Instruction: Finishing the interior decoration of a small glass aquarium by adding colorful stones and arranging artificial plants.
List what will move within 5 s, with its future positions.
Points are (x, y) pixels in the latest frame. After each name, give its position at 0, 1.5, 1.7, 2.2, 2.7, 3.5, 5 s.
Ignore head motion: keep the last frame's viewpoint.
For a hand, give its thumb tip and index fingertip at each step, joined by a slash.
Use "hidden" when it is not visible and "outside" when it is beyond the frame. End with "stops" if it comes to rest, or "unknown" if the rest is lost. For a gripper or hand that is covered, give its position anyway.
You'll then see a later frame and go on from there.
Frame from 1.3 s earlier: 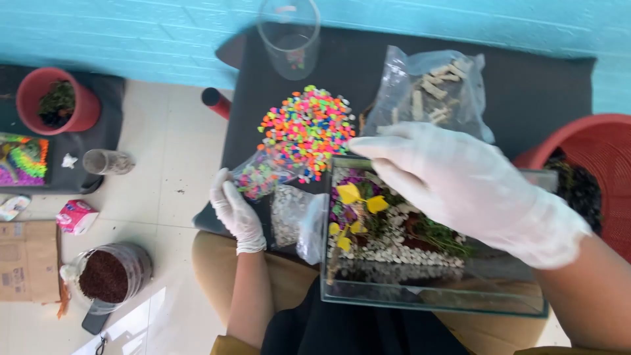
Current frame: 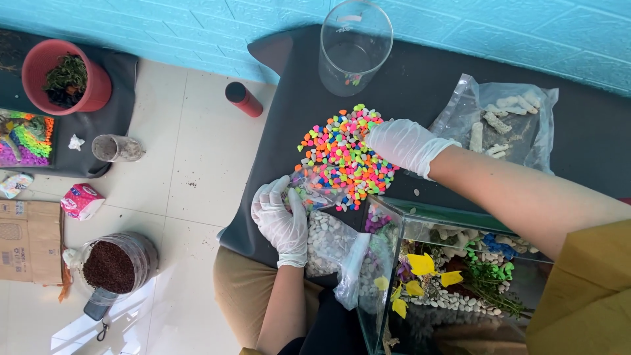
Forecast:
right hand: (384, 149)/(385, 145) (525, 270)/(528, 272) (509, 253)/(513, 248) (493, 259)/(498, 240) (491, 267)/(495, 238) (429, 173)/(445, 194) (363, 161)/(381, 149)

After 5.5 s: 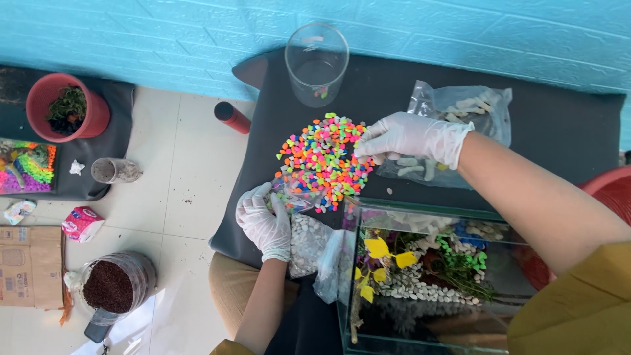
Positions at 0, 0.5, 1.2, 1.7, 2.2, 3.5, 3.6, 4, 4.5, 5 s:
right hand: (357, 153)/(358, 153) (356, 171)/(356, 163) (489, 261)/(485, 279) (481, 273)/(473, 252) (479, 286)/(472, 267) (362, 146)/(363, 142) (356, 153)/(362, 146) (341, 164)/(352, 149) (344, 155)/(348, 147) (347, 143)/(349, 141)

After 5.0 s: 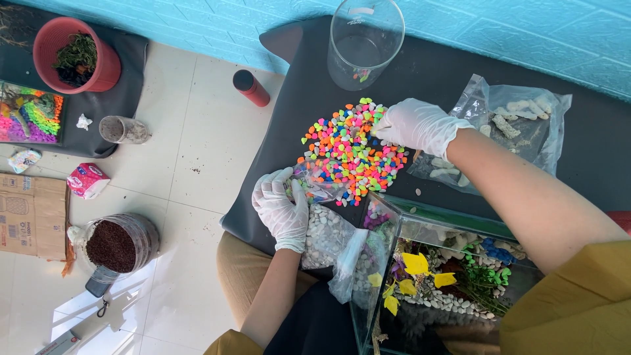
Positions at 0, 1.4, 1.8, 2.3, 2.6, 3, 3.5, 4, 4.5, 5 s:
right hand: (375, 136)/(377, 133) (536, 292)/(546, 298) (507, 286)/(515, 286) (518, 278)/(524, 262) (498, 257)/(501, 235) (545, 321)/(547, 280) (382, 139)/(383, 135) (395, 133)/(402, 123) (339, 163)/(344, 169) (333, 152)/(344, 158)

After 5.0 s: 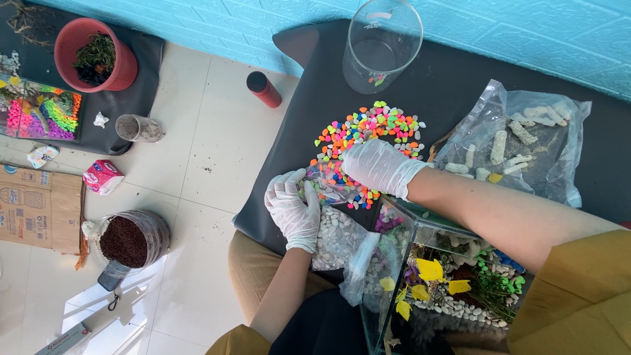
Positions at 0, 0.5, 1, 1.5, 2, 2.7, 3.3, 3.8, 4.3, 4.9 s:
small blue pebbles: hidden hidden (344, 173) (576, 311) hidden hidden hidden hidden hidden hidden
right hand: (348, 156)/(359, 162) (344, 159)/(354, 164) (345, 173)/(360, 171) (572, 319)/(573, 334) (518, 263)/(519, 255) (506, 242)/(520, 237) (499, 215)/(521, 224) outside outside outside

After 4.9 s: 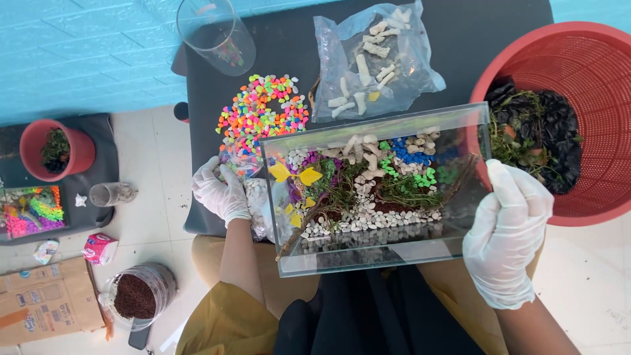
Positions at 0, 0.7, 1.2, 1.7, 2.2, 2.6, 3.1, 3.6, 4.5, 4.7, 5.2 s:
right hand: (502, 189)/(499, 163) (493, 193)/(491, 166) (481, 194)/(486, 163) (471, 192)/(481, 161) (485, 190)/(493, 161) (495, 190)/(498, 163) (494, 188)/(487, 164) (493, 185)/(476, 164) (480, 189)/(471, 169) (421, 133)/(404, 101) (264, 123)/(271, 117)

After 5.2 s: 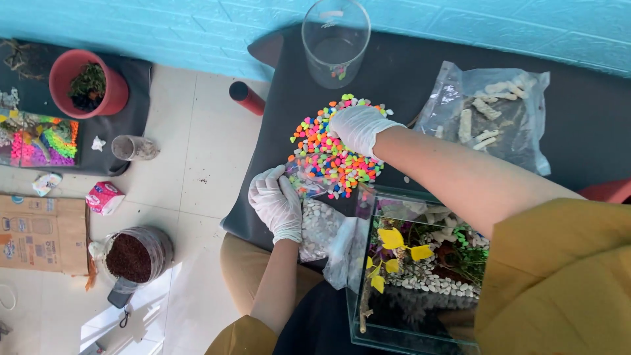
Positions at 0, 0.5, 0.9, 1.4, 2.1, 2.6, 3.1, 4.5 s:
right hand: (339, 141)/(344, 135) (348, 145)/(352, 147) (343, 167)/(342, 140) (337, 144)/(342, 138) (345, 133)/(353, 143) (347, 163)/(352, 143) (355, 156)/(368, 153) (362, 141)/(361, 135)

